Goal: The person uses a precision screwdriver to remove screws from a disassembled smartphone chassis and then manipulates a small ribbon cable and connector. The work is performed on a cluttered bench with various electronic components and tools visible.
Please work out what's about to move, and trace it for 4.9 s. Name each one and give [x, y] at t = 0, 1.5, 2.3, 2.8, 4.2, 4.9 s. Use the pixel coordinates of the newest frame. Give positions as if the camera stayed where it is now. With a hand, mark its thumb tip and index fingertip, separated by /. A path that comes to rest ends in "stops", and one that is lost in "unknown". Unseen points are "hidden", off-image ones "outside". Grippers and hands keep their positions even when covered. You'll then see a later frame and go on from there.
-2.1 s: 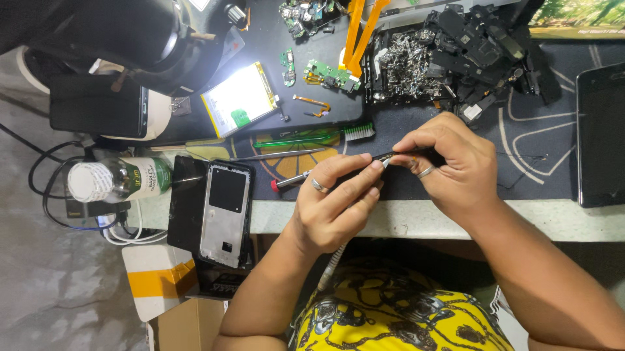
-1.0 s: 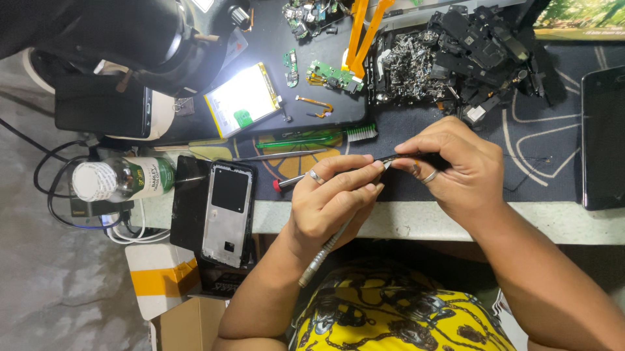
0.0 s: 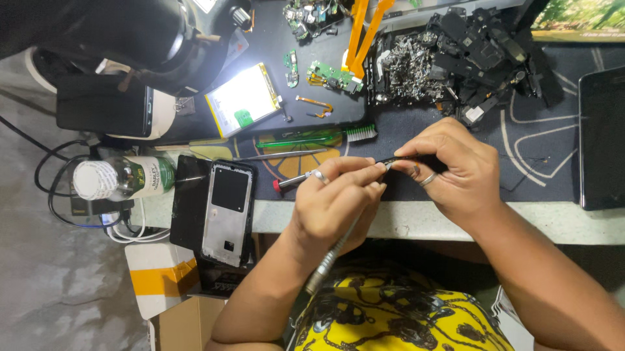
silver precision craft knife: [348, 232] [333, 221] [348, 237] [336, 225] [332, 231] [337, 232]
phone chassis with orange ribbon cable: [387, 162] [387, 163] [386, 161] [385, 164] [383, 165] [400, 168]

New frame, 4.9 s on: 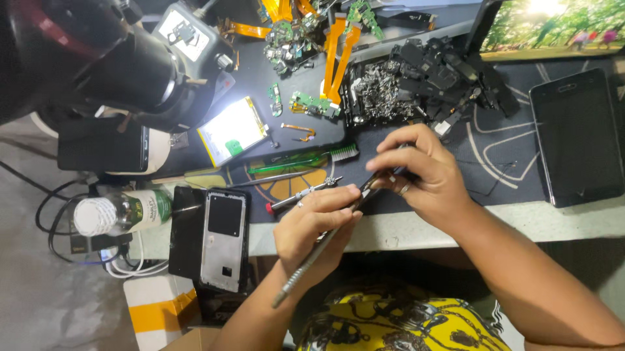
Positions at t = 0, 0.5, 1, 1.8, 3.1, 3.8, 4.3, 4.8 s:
silver precision craft knife: [318, 249] [325, 253] [306, 236] [300, 232] [313, 227] [340, 270] [302, 232] [298, 205]
phone chassis with orange ribbon cable: [371, 185] [368, 181] [366, 200] [364, 202] [368, 202] [368, 200] [365, 203] [365, 204]
right hand: [375, 182]/[375, 166] [362, 205]/[369, 145] [354, 230]/[362, 145] [351, 229]/[364, 151] [353, 229]/[366, 154] [355, 217]/[367, 155] [356, 230]/[365, 158] [355, 228]/[368, 159]

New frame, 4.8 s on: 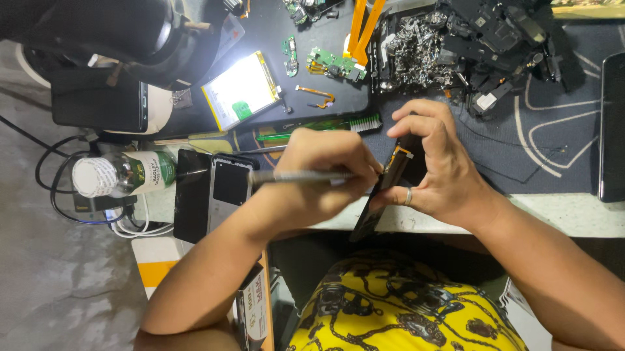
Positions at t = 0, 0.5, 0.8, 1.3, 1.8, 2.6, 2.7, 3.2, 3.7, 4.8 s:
silver precision craft knife: [312, 176] [333, 241] [311, 213] [309, 207] [332, 147] [343, 247] [344, 248] [360, 256] [362, 254] [344, 220]
phone chassis with orange ribbon cable: [387, 181] [390, 177] [385, 182] [385, 184] [387, 182] [390, 174] [390, 174] [390, 172] [389, 172] [394, 159]
left hand: [371, 182]/[361, 175] [376, 190]/[362, 201] [369, 194]/[355, 191] [369, 193]/[363, 187] [368, 174]/[361, 164] [374, 194]/[368, 202] [377, 194]/[367, 203] [374, 199]/[378, 188] [375, 201]/[376, 189] [376, 187]/[371, 187]
right hand: [373, 206]/[396, 130] [376, 200]/[398, 130] [375, 205]/[399, 130] [375, 207]/[398, 131] [372, 209]/[398, 131] [375, 195]/[397, 133] [375, 194]/[398, 132] [374, 191]/[398, 129] [373, 190]/[397, 130] [392, 169]/[415, 134]

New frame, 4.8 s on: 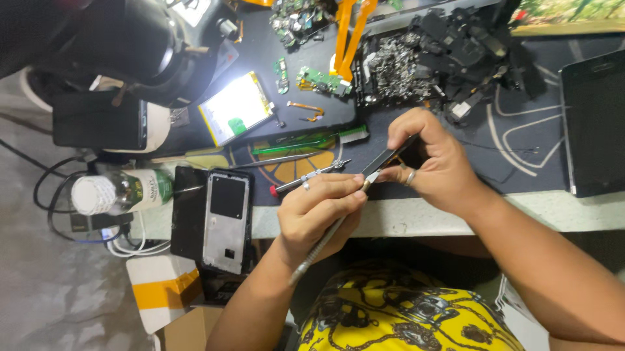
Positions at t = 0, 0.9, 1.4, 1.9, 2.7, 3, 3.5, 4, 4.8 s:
silver precision craft knife: [334, 228] [318, 218] [327, 224] [325, 223] [329, 226] [320, 219] [327, 226] [327, 224] [328, 229]

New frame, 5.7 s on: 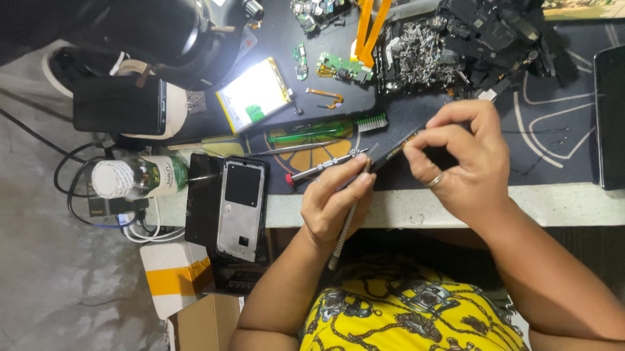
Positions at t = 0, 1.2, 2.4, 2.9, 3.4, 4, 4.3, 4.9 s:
silver precision craft knife: [350, 213] [350, 213] [346, 223] [345, 226] [353, 232] [346, 227] [343, 225] [285, 195]
phone chassis with orange ribbon cable: [382, 162] [383, 160] [381, 166] [385, 169] [392, 174] [391, 173] [386, 174] [342, 145]
left hand: [371, 175]/[365, 174] [367, 177]/[363, 177] [369, 183]/[361, 184] [369, 195]/[364, 193] [374, 197]/[374, 194] [375, 193]/[364, 192] [372, 190]/[359, 189] [306, 166]/[289, 168]
right hand: [404, 150]/[419, 145] [434, 151]/[437, 151] [421, 177]/[445, 161] [430, 153]/[417, 142] [423, 158]/[420, 154] [452, 144]/[454, 145] [418, 258]/[415, 246] [408, 120]/[411, 76]

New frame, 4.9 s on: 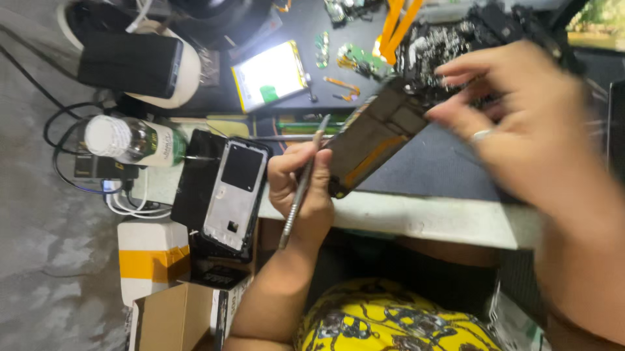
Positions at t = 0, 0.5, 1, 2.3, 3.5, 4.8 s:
silver precision craft knife: [304, 183] [318, 183] [317, 187] [344, 207] [349, 190] [365, 191]
phone chassis with orange ribbon cable: [370, 139] [389, 139] [388, 147] [406, 144] [414, 169] [416, 179]
left hand: [329, 157]/[312, 156] [341, 157]/[333, 152] [341, 157]/[335, 153] [389, 205]/[370, 181] [370, 162]/[361, 152] [378, 169]/[377, 160]
right hand: [442, 120]/[455, 74] [439, 103]/[413, 96] [444, 103]/[411, 98] [465, 102]/[462, 90] [456, 199]/[444, 182] [461, 193]/[433, 182]

